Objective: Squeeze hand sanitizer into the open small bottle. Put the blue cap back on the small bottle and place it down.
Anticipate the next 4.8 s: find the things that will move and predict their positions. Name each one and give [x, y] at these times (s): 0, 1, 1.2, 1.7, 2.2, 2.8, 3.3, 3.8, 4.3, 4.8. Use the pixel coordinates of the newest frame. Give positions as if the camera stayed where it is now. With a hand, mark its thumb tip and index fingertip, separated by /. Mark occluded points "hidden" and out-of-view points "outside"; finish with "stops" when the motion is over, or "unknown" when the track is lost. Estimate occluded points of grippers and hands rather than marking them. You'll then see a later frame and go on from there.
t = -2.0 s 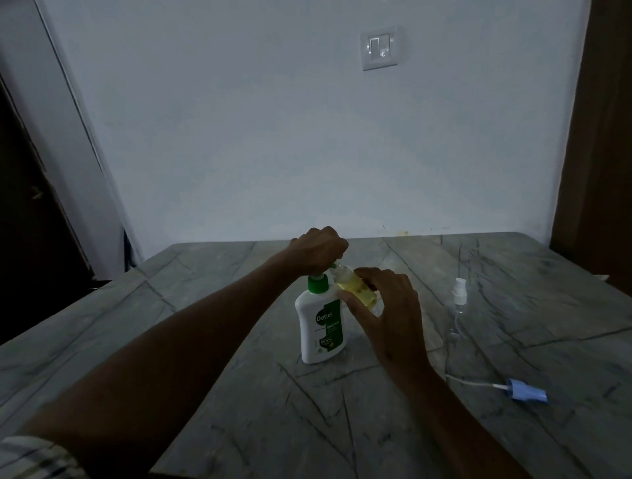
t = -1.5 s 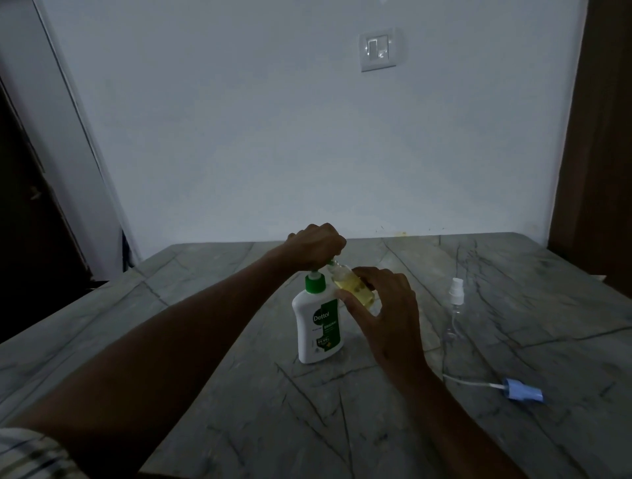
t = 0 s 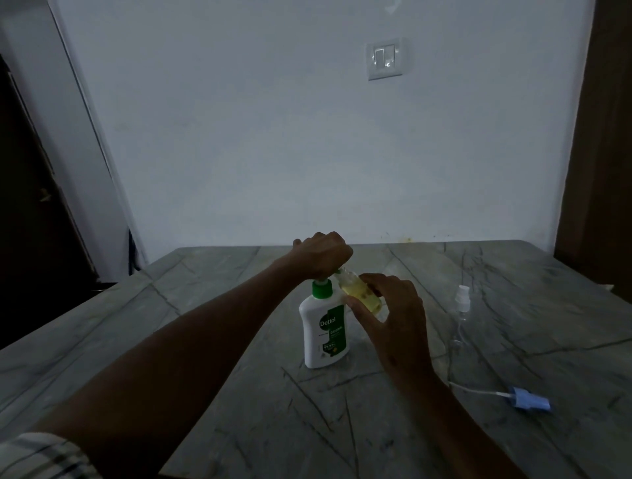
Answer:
small bottle with yellow liquid: [362, 294] [360, 289] [364, 289] [368, 290] [393, 345] stops
blue spray cap with tube: [527, 400] [527, 400] [527, 400] [527, 400] [527, 400] [524, 398] [522, 396] [471, 330] [426, 287] [406, 293]
left hand: [336, 259]/[338, 261] [344, 243]/[341, 254] [344, 239]/[341, 252] [326, 227]/[321, 216] [388, 354]/[388, 335] [387, 370]/[377, 330] [393, 366]/[383, 340] [397, 362]/[385, 353] [398, 362]/[388, 349] [398, 362]/[388, 348]
right hand: [350, 298]/[362, 280] [352, 296]/[362, 279] [355, 294]/[363, 280] [360, 292]/[369, 287] [390, 346]/[400, 351] [455, 371]/[460, 340] [525, 408]/[517, 379] [472, 342]/[468, 324] [436, 294]/[423, 282] [416, 298]/[404, 293]

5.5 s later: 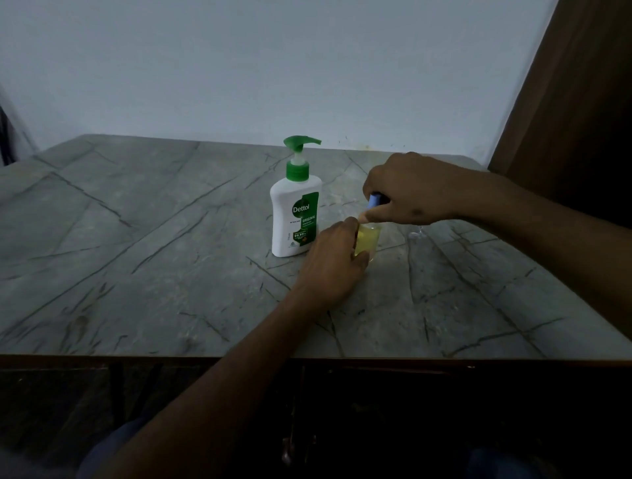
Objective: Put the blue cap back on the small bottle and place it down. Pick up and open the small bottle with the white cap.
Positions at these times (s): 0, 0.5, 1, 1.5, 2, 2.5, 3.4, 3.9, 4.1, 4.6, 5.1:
small bottle with yellow liquid: [366, 241] [366, 241] [366, 239] [367, 239] [368, 238] [207, 223] [231, 230] [236, 228] [239, 230] stops
blue spray cap with tube: [373, 203] [372, 210] [372, 205] [375, 204] [380, 204] [199, 188] [227, 199] [232, 197] stops
small empty clear bottle: [417, 232] [417, 232] [417, 232] [417, 232] [417, 232] [417, 232] [417, 232] [422, 217] [422, 220] [434, 258] [348, 277]
white spray cap with tube: [433, 189] [433, 189] [433, 189] [433, 189] [433, 189] [433, 189] [433, 189] [431, 189] [430, 189] [450, 218] [356, 247]
left hand: [368, 250]/[360, 226] [367, 251]/[360, 237] [368, 248]/[361, 230] [366, 249]/[358, 228] [368, 250]/[362, 245] [217, 225]/[213, 226] [237, 240]/[231, 227] [243, 243]/[236, 228] [245, 246]/[237, 228] [286, 243]/[269, 206] [367, 277]/[359, 255]
right hand: [357, 216]/[376, 206] [371, 221]/[366, 216] [361, 215]/[357, 202] [354, 216]/[380, 207] [344, 211]/[384, 212] [458, 218]/[474, 253] [449, 224]/[442, 204] [417, 223]/[427, 203] [413, 225]/[427, 204] [422, 267]/[441, 245] [376, 282]/[372, 244]

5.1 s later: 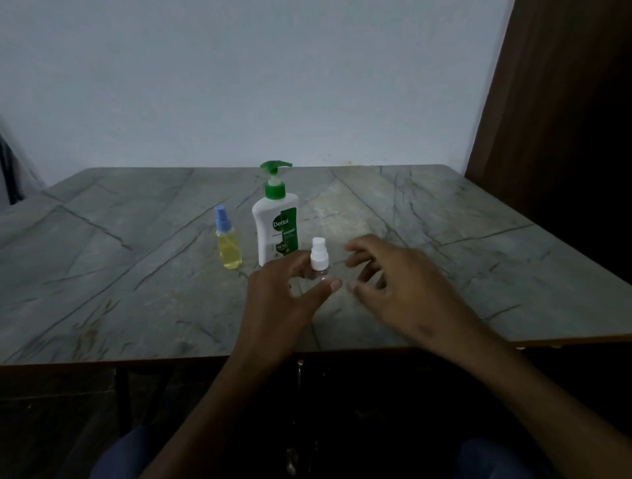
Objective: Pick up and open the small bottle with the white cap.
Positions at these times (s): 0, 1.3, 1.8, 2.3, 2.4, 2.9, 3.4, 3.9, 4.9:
small empty clear bottle: [320, 281] [321, 273] [316, 276] [319, 269] [320, 268] [322, 269] [316, 266] [241, 222] [230, 234]
white spray cap with tube: [319, 254] [318, 247] [316, 247] [331, 196] [369, 173] [448, 262] [392, 271] [272, 288] [251, 289]
left hand: [337, 280]/[330, 261] [338, 272]/[328, 262] [339, 274]/[330, 261] [340, 275]/[329, 261] [339, 275]/[329, 260] [340, 274]/[329, 259] [333, 268]/[324, 253] [257, 214]/[251, 202] [246, 229]/[238, 216]
right hand: [345, 284]/[341, 251] [336, 252]/[317, 262] [315, 257]/[321, 251] [337, 212]/[321, 211] [369, 189]/[359, 183] [439, 266]/[442, 261] [387, 274]/[387, 269] [263, 287]/[258, 280] [262, 286]/[261, 255]

